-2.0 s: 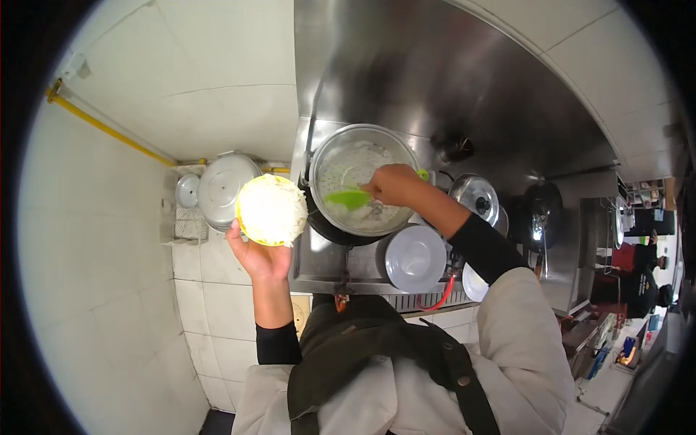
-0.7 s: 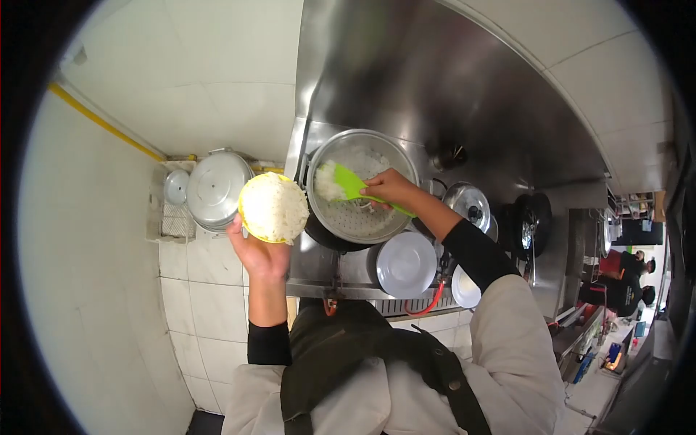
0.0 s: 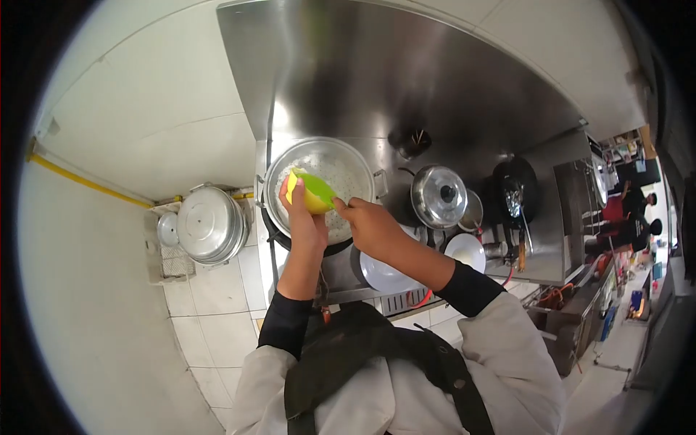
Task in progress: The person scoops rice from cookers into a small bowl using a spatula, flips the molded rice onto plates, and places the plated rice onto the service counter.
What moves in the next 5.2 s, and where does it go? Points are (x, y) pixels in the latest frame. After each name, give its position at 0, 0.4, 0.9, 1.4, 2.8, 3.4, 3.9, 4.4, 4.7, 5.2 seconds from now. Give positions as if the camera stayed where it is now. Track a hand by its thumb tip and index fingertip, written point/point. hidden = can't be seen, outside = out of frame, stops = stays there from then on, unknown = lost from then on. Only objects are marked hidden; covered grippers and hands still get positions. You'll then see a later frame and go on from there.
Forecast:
small yellow bowl: (309, 197) (291, 192) (314, 199) (294, 206) (286, 218) (289, 186) (297, 190) (275, 184) (278, 221) (404, 251)
green rice spatula: (325, 195) (372, 172) (342, 199) (306, 194) (309, 224) (361, 165) (316, 177) (363, 125) (432, 256) (463, 328)
left hand: (296, 183)/(295, 176) (256, 192)/(287, 170) (290, 187)/(306, 171) (264, 194)/(289, 179) (258, 212)/(284, 194) (255, 180)/(281, 162) (253, 182)/(299, 163) (228, 189)/(264, 161) (245, 220)/(270, 199) (410, 253)/(410, 244)
right hand: (355, 220)/(336, 198) (375, 175)/(373, 189) (348, 195)/(352, 223) (326, 196)/(331, 211) (327, 226)/(340, 238) (365, 157)/(373, 188) (328, 172)/(345, 192) (360, 158)/(377, 150) (420, 259)/(421, 273) (450, 328)/(445, 333)

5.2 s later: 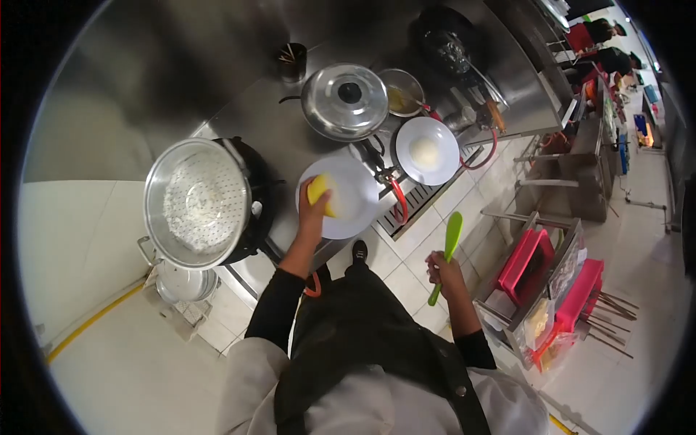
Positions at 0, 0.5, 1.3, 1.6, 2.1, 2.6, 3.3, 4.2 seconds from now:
small yellow bowl: (320, 195) (326, 202) (315, 259) (312, 250) (317, 247) (303, 241) (448, 179) (448, 199)
green rice spatula: (449, 248) (466, 253) (369, 188) (377, 192) (383, 208) (415, 241) (517, 311) (579, 197)
white plate: (340, 197) (340, 197) (340, 197) (340, 198) (335, 203) (364, 240) (487, 292) (555, 192)
stack of white plates: hidden hidden hidden hidden hidden hidden (483, 292) (552, 195)
left hand: (327, 194)/(325, 180) (331, 207)/(317, 191) (301, 263)/(310, 251) (292, 252)/(307, 239) (304, 258)/(316, 238) (301, 250)/(303, 238) (445, 181)/(439, 184) (440, 193)/(446, 186)
right hand: (432, 254)/(429, 262) (454, 265)/(451, 268) (370, 208)/(378, 205) (371, 209)/(384, 204) (364, 218)/(361, 212) (397, 259)/(392, 248) (497, 319)/(493, 311) (566, 214)/(563, 210)

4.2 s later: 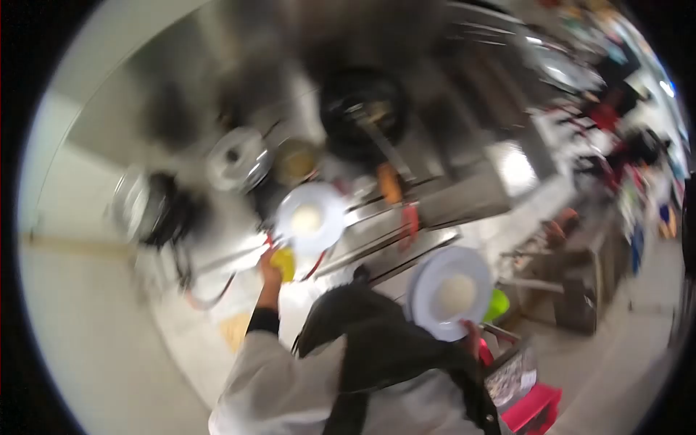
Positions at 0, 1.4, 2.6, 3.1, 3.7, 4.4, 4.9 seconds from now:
small yellow bowl: (283, 264) hidden hidden (295, 234) (297, 257) (319, 287) (314, 262)
green rice spatula: (495, 306) (507, 281) (504, 275) (512, 282) (521, 286) (505, 273) (511, 281)
white plate: (454, 293) (465, 264) (462, 258) (470, 264) (482, 267) (464, 260) (470, 266)
stack of white plates: (444, 296) (463, 266) (459, 261) (466, 266) (476, 268) (459, 264) (463, 269)
left hand: (274, 256)/(283, 251) (356, 252)/(348, 247) (327, 237)/(317, 229) (297, 239)/(302, 235) (311, 256)/(300, 251) (316, 261)/(318, 275) (304, 241)/(315, 243)
right hand: (459, 326)/(459, 320) (486, 291)/(480, 283) (482, 287)/(477, 277) (488, 298)/(486, 287) (497, 296)/(491, 288) (484, 291)/(479, 281) (489, 295)/(485, 286)

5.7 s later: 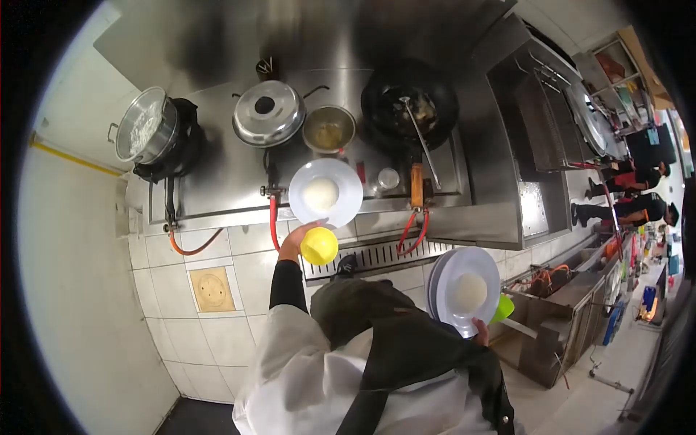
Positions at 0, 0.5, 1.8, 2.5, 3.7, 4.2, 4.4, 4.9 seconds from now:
small yellow bowl: (319, 246) (318, 235) (497, 237) (600, 249) (626, 162) (617, 142) stops
green rice spatula: (501, 310) (502, 308) (545, 334) (625, 288) (637, 211) (635, 178) (631, 160) (627, 148)
white plate: (469, 290) (471, 287) (552, 312) (632, 266) (639, 197) (635, 168) (631, 154) (627, 145)
white plate: (325, 192) (327, 193) (437, 222) (579, 247) (619, 161) (610, 141) stops
stack of white plates: (459, 293) (461, 288) (536, 306) (626, 263) (636, 196) (632, 168) (627, 154) (624, 146)
left hand: (317, 222)/(326, 222) (314, 224)/(304, 217) (489, 273)/(467, 257) (598, 258)/(593, 250) (627, 169)/(625, 166) (619, 149)/(616, 146) (615, 145)/(614, 142) (620, 139)/(620, 135)
right hand: (477, 320)/(472, 309) (477, 317)/(471, 309) (540, 334)/(537, 329) (622, 282)/(620, 277) (636, 206)/(634, 205) (633, 175)/(632, 173) (630, 159)/(628, 158) (626, 151)/(626, 151)

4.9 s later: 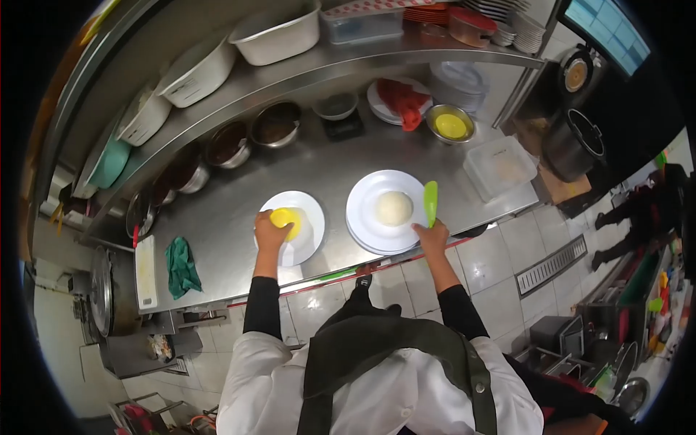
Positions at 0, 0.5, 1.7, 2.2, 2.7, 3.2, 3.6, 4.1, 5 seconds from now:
small yellow bowl: (285, 223) (316, 159) hidden hidden hidden hidden hidden hidden (332, 185)
green rice spatula: (431, 207) (435, 196) hidden outside hidden hidden hidden hidden (488, 403)
white plate: (294, 228) (294, 228) hidden outside hidden hidden hidden hidden hidden
left hand: (290, 225)/(273, 211) (302, 160)/(318, 161) unknown

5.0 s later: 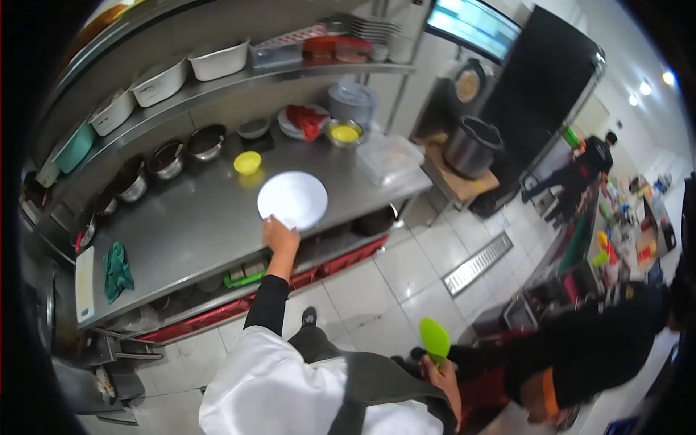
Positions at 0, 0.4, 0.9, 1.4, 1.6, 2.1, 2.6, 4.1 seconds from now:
small yellow bowl: (248, 163) (252, 143) (436, 149) (512, 127) (505, 118) (487, 111) (486, 121) (486, 125)
green rice spatula: (436, 344) (393, 202) (508, 201) (508, 149) (513, 124) (483, 128) (481, 125) (471, 136)
left hand: (294, 232)/(274, 220) (247, 160)/(248, 163) (407, 157)/(405, 159) (487, 130)/(496, 141) (483, 120)/(488, 128) (479, 114)/(477, 118) (482, 124)/(479, 128) (483, 126)/(479, 131)
right hand: (425, 358)/(422, 366) (391, 212)/(391, 221) (499, 205)/(502, 205) (513, 155)/(513, 153) (516, 130)/(516, 127) (485, 130)/(485, 131) (485, 125)/(484, 127) (476, 137)/(475, 137)

